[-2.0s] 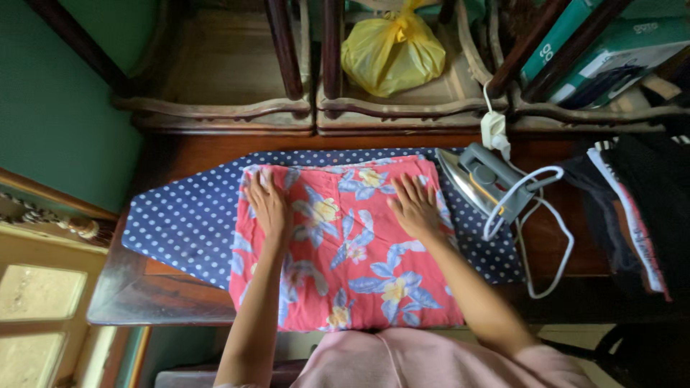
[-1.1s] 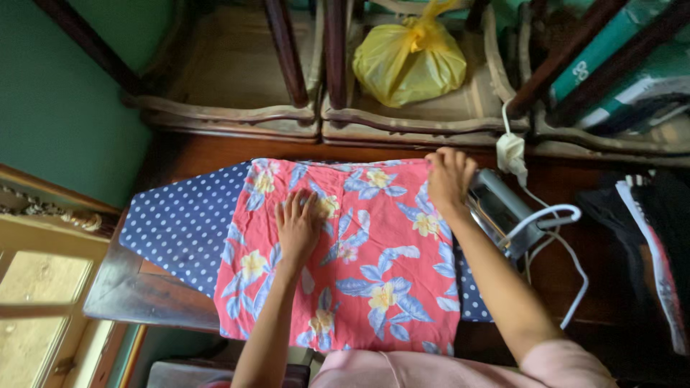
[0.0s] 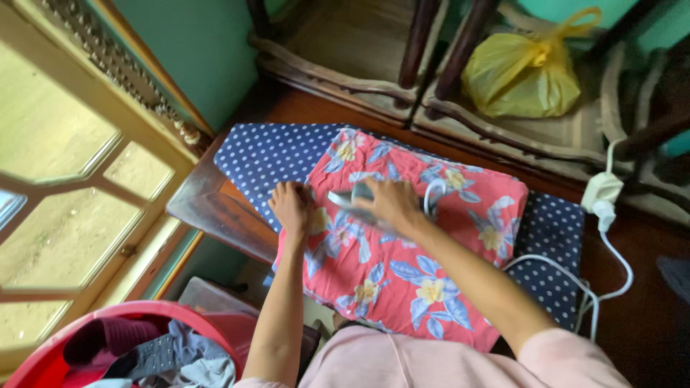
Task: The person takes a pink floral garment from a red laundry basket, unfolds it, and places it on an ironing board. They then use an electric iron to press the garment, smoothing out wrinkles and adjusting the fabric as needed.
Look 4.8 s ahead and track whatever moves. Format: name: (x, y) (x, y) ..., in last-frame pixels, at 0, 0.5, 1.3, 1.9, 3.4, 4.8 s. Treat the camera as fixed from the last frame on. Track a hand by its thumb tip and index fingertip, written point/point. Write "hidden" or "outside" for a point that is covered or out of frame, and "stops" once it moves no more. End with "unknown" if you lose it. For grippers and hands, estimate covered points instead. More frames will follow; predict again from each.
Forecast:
pink floral garment: (399, 242) (392, 222) (390, 226) (384, 207) (387, 218) (395, 226)
grey electric iron: (377, 207) (383, 179) (373, 184) (368, 170) (371, 192) (475, 245)
left hand: (305, 186)/(300, 186) (305, 175)/(298, 176) (300, 175)/(295, 180) (301, 173)/(296, 177) (305, 176)/(301, 173) (361, 182)/(355, 161)
right hand: (355, 203)/(371, 184) (363, 182)/(374, 167) (350, 120)/(357, 123) (346, 162)/(358, 151) (345, 182)/(362, 168) (447, 230)/(469, 225)

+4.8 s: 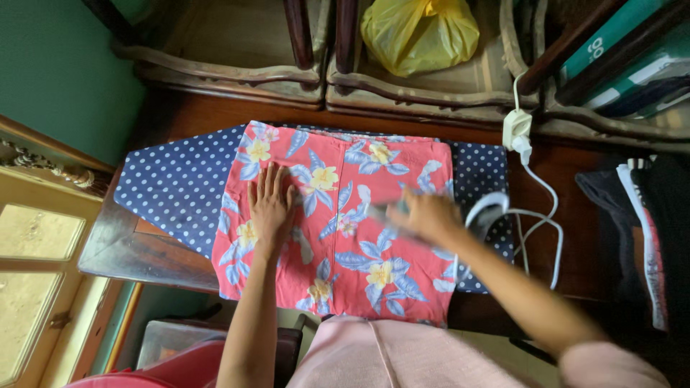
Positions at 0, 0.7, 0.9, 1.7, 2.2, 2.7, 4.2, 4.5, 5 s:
grey electric iron: (420, 221) (396, 174) (393, 164) (395, 209) (385, 174) (421, 215) (497, 197) stops
left hand: (291, 188)/(279, 167) (284, 192)/(280, 170) (284, 192)/(280, 170) (286, 192)/(281, 171) (285, 195)/(280, 174) (301, 191)/(277, 172) (274, 156)/(264, 136) (281, 128)/(272, 114) (308, 171)/(304, 149)
right hand: (391, 214)/(411, 201) (368, 165)/(388, 158) (364, 144)/(387, 138) (365, 197)/(385, 189) (354, 153)/(376, 147) (390, 197)/(412, 195) (388, 166)/(403, 141) (392, 140)/(404, 128) (446, 162)/(458, 141)

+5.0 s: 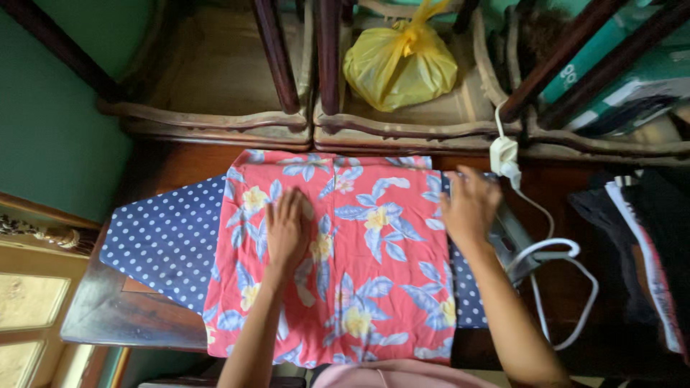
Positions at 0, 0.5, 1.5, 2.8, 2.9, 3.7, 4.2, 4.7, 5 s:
pink floral garment: (334, 257) (346, 260) (328, 275) (318, 267) (316, 265) (330, 264) (331, 256) stops
grey electric iron: (505, 228) (487, 236) (282, 262) (250, 231) (248, 211) (305, 208) (362, 221) (371, 255) (361, 221)
left hand: (304, 215)/(298, 193) (271, 238)/(263, 220) (203, 267)/(191, 264) (206, 264)/(203, 270) (205, 264)/(203, 270) (219, 260)/(202, 251) (285, 228)/(252, 212) stops
right hand: (441, 196)/(451, 175) (464, 211)/(489, 198) (259, 259)/(275, 237) (226, 225)/(243, 205) (222, 204)/(241, 186) (278, 193)/(292, 167) (336, 206)/(354, 189) (354, 224)/(368, 212) (344, 187)/(362, 177)

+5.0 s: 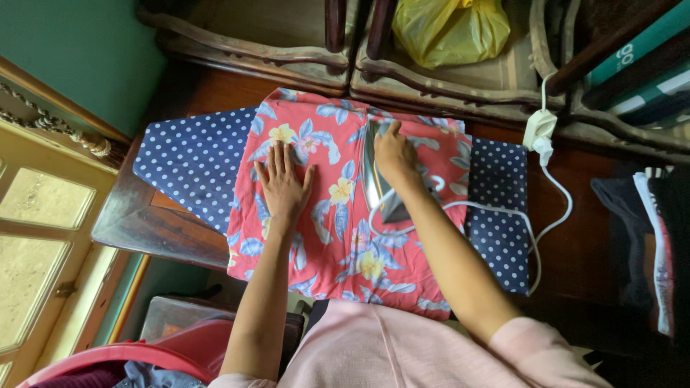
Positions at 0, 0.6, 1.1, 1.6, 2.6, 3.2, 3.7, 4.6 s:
pink floral garment: (349, 203) (349, 203) (349, 203) (349, 203) (349, 203) (349, 203) (349, 203) (360, 212)
grey electric iron: (388, 172) (440, 170) (440, 204) (392, 222) (453, 164) (452, 203) (489, 213) (523, 204)
left hand: (312, 167)/(284, 145) (313, 167)/(285, 145) (315, 168)/(286, 146) (298, 168)/(285, 148) stops
right hand: (376, 137)/(395, 129) (418, 151)/(435, 133) (419, 186)/(439, 172) (368, 222)/(381, 202) (429, 141)/(454, 131) (428, 175)/(448, 165) (470, 186)/(495, 185) (405, 182)/(424, 157)

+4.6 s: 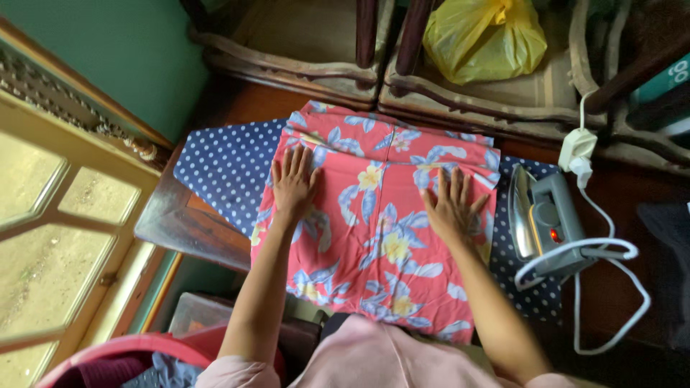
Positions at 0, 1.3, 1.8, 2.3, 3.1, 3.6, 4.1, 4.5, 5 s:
pink floral garment: (377, 221) (382, 226) (386, 230) (374, 222) (368, 219) (365, 217) (363, 217) (364, 218) (370, 219)
grey electric iron: (547, 221) (551, 230) (364, 224) (338, 187) (314, 184) (307, 187) (298, 179) (295, 158) (353, 173)
left hand: (317, 170)/(306, 149) (353, 190)/(349, 172) (276, 200)/(263, 198) (266, 197)/(256, 201) (256, 195)/(249, 193) stops
right hand: (424, 193)/(444, 169) (546, 196)/(574, 197) (341, 224)/(351, 204) (313, 177)/(327, 161) (289, 175)/(303, 157) (282, 179)/(294, 159) (271, 168)/(286, 152) (268, 145)/(281, 123) (325, 159)/(344, 139)

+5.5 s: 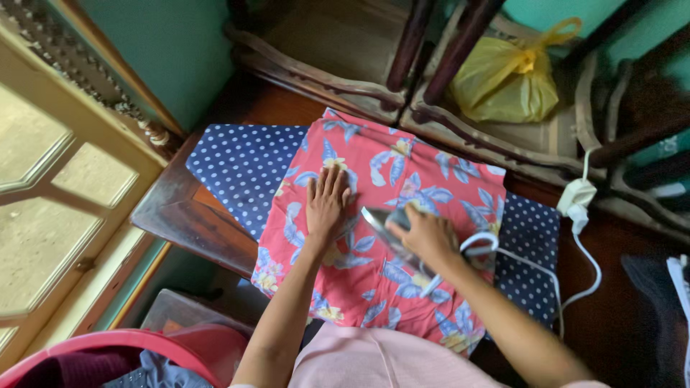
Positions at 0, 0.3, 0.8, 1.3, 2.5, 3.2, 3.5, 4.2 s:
grey electric iron: (410, 237) (444, 195) (468, 232) (466, 285) (445, 227) (486, 263) (555, 258) (557, 268)
left hand: (348, 188)/(341, 169) (351, 189)/(342, 167) (353, 190)/(344, 167) (353, 189)/(344, 166) (352, 189)/(341, 166) (354, 188)/(345, 165) (349, 189)/(346, 169) (352, 169)/(340, 145)
right hand: (389, 226)/(409, 211) (425, 172)/(449, 160) (454, 212)/(472, 205) (447, 280)/(465, 266) (427, 206)/(447, 193) (476, 241)/(500, 235) (553, 228)/(584, 233) (443, 204)/(462, 182)

